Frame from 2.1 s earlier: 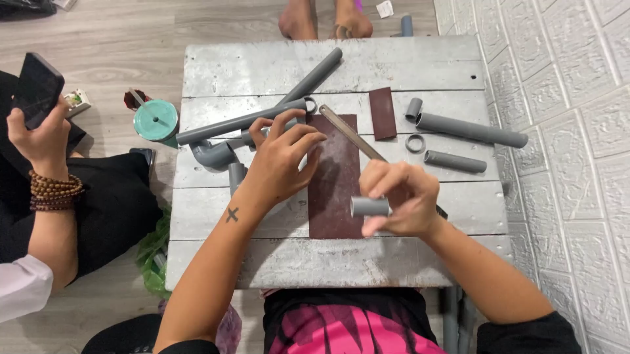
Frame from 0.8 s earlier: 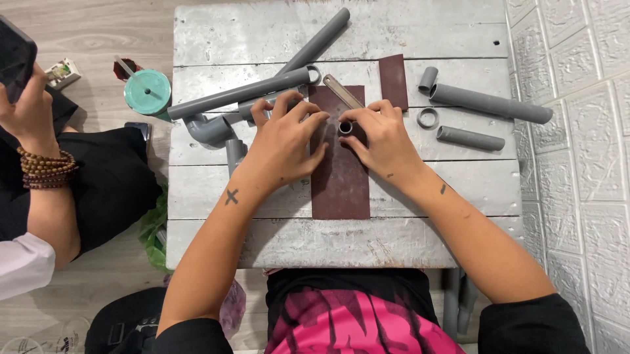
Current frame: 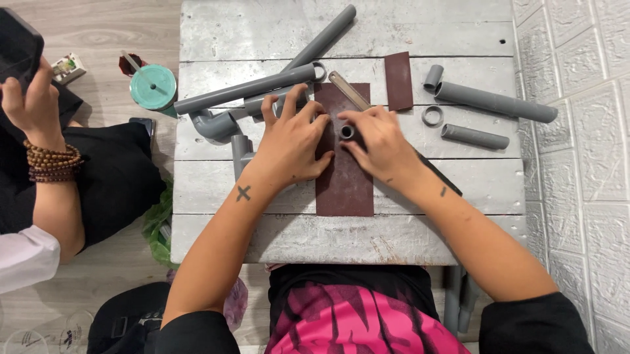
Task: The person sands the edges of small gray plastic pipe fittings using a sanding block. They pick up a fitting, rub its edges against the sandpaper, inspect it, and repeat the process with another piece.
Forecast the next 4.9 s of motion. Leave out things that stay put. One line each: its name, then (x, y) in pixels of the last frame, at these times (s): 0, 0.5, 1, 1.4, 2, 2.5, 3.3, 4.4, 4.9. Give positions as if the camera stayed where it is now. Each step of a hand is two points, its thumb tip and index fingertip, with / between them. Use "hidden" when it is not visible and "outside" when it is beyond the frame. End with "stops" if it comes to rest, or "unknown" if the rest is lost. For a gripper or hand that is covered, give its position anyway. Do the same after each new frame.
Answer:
short gray pipe piece: (348, 132) (345, 105) (340, 9) (371, 34) (402, 16) outside (333, 2) (349, 98) (347, 94)
small folded maroon sandpaper: (399, 81) (399, 81) (399, 81) (399, 81) (399, 81) (399, 81) (399, 81) (374, 89) (367, 98)
left hand: (324, 154)/(324, 120) (338, 115)/(346, 85) (364, 29)/outside (392, 54)/outside outside (95, 84)/(132, 88) (345, 33)/outside (350, 106)/(353, 86) (350, 101)/(350, 81)
right hand: (342, 141)/(338, 115) (338, 122)/(359, 70) (375, 56)/outside (355, 67)/(396, 1) (382, 42)/outside (398, 20)/outside outside (372, 100)/(369, 68) (367, 116)/(363, 70)

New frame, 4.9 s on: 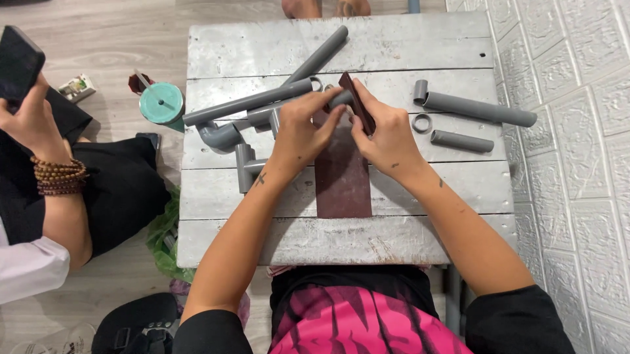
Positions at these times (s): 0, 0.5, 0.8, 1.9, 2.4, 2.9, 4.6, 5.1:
short gray pipe piece: (340, 99) (297, 77) (276, 24) (244, 49) stops
small folded maroon sandpaper: (358, 103) (368, 93) (377, 103) (381, 108) stops
medium-length gray pipe: (317, 58) (317, 58) (317, 58) (317, 58) (304, 65) (294, 70) (296, 52) (296, 52)
left hand: (342, 106)/(342, 88) (300, 85)/(297, 68) (271, 38)/(268, 35) (254, 34)/(249, 31) (208, 44)/(201, 27) (227, 56)/(216, 50) unknown
right hand: (359, 119)/(353, 78) (383, 117)/(366, 82) (373, 127)/(380, 100) unknown

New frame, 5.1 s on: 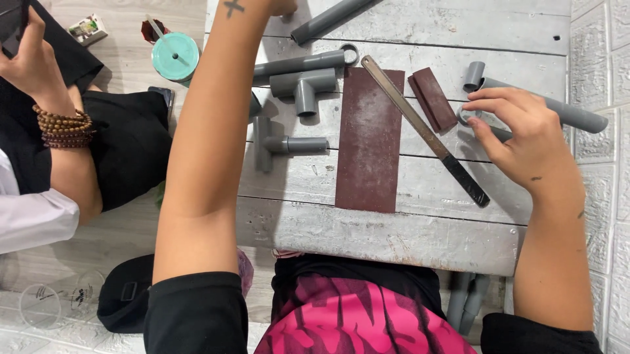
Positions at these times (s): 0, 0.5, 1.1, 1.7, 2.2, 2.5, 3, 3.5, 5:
short gray pipe piece: (275, 8) (275, 8) (275, 8) (275, 8) (293, 19) (301, 25) (341, 75) (395, 144) (408, 148)
right hand: (472, 122)/(469, 108) (474, 119)/(473, 107) (488, 106)/(484, 122) (563, 72)/(479, 17) (463, 119)/(445, 104) (435, 129)/(427, 118) (393, 162)/(393, 140) (396, 155)/(396, 140) (427, 153)/(433, 139)

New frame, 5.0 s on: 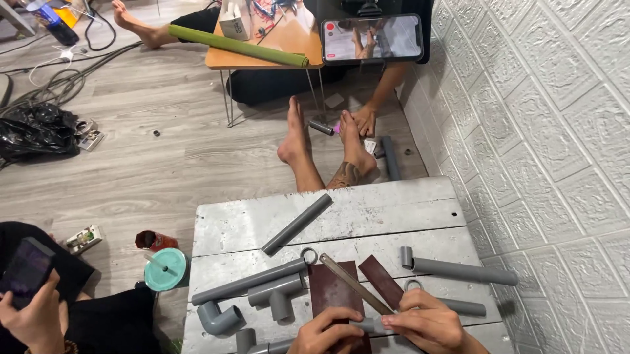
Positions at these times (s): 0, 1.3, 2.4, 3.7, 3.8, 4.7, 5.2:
short gray pipe piece: (370, 325) (360, 340) (383, 296) (433, 256) (433, 256) (433, 256) (427, 221)
long gray pipe with flared end: (249, 282) (249, 282) (249, 282) (249, 282) (249, 282) (254, 264) (279, 262)
left hand: (354, 339)/(358, 336) (358, 334)/(352, 316) (356, 320)/(358, 305) (290, 236)/(278, 257) (267, 235)/(264, 253) (237, 275)/(245, 257) (268, 276)/(275, 260)
right hand: (386, 328)/(386, 319) (378, 347)/(368, 334) (385, 292)/(389, 279) outside outside (426, 310)/(430, 300) (424, 213)/(425, 190)

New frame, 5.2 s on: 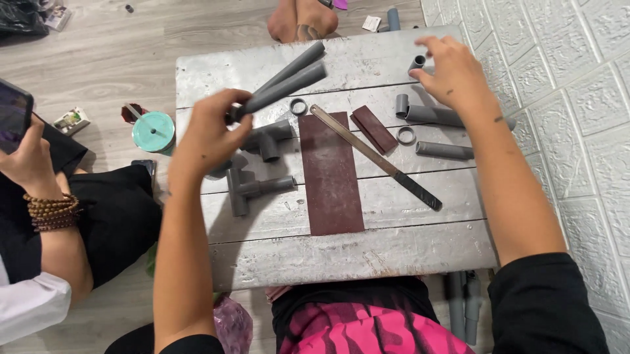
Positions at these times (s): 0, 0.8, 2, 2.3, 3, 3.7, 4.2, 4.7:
short gray pipe piece: (417, 65) (376, 121) (369, 141) (372, 143) (411, 80) (414, 84) stops
long gray pipe with flared end: (258, 101) (248, 120) (261, 133) (263, 134) (227, 113) (233, 121) stops
thin gray pipe ring: (298, 106) (298, 106) (298, 106) (298, 106) (298, 106) (323, 131) (341, 149) (344, 160)
thin gray pipe ring: (406, 136) (406, 136) (406, 136) (406, 136) (406, 136) (405, 129) (364, 145) (351, 160)
left hand: (248, 119)/(255, 104) (264, 125)/(256, 106) (290, 137)/(273, 123) (296, 140)/(279, 125) (204, 130)/(217, 113) (285, 105)/(288, 104) (343, 163)/(344, 135) (345, 172)/(346, 143)
right hand: (416, 71)/(420, 45) (372, 134)/(380, 111) (351, 148)/(358, 130) (350, 150)/(358, 134) (418, 94)/(402, 75) (408, 144)/(403, 126) (360, 161)/(364, 127) (346, 169)/(353, 148)

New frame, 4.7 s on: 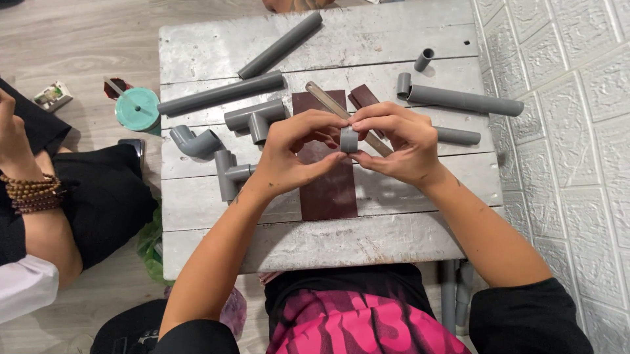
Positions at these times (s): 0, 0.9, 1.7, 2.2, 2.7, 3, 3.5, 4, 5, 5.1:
thin gray pipe ring: (345, 140) (350, 148) (344, 148) (342, 151) (342, 151) (335, 147) (340, 152) (345, 152) (343, 132) (343, 129)
thin gray pipe ring: (353, 140) (358, 148) (353, 149) (351, 154) (353, 154) (365, 145) (361, 148) (356, 153) (347, 145) (346, 142)
left hand: (344, 153)/(347, 121) (349, 161)/(351, 127) (349, 164)/(345, 131) (348, 170)/(348, 132) (347, 173)/(346, 128) (341, 163)/(348, 134) (352, 172)/(344, 135) (356, 170)/(350, 136) (353, 158)/(353, 111) (350, 153)/(350, 108)
right hand: (346, 150)/(354, 127) (345, 155)/(362, 122) (349, 166)/(354, 129) (347, 160)/(356, 136) (344, 159)/(353, 143) (354, 149)/(359, 139) (351, 150)/(360, 137) (348, 150)/(353, 143) (341, 147)/(344, 135) (340, 142)/(342, 132)

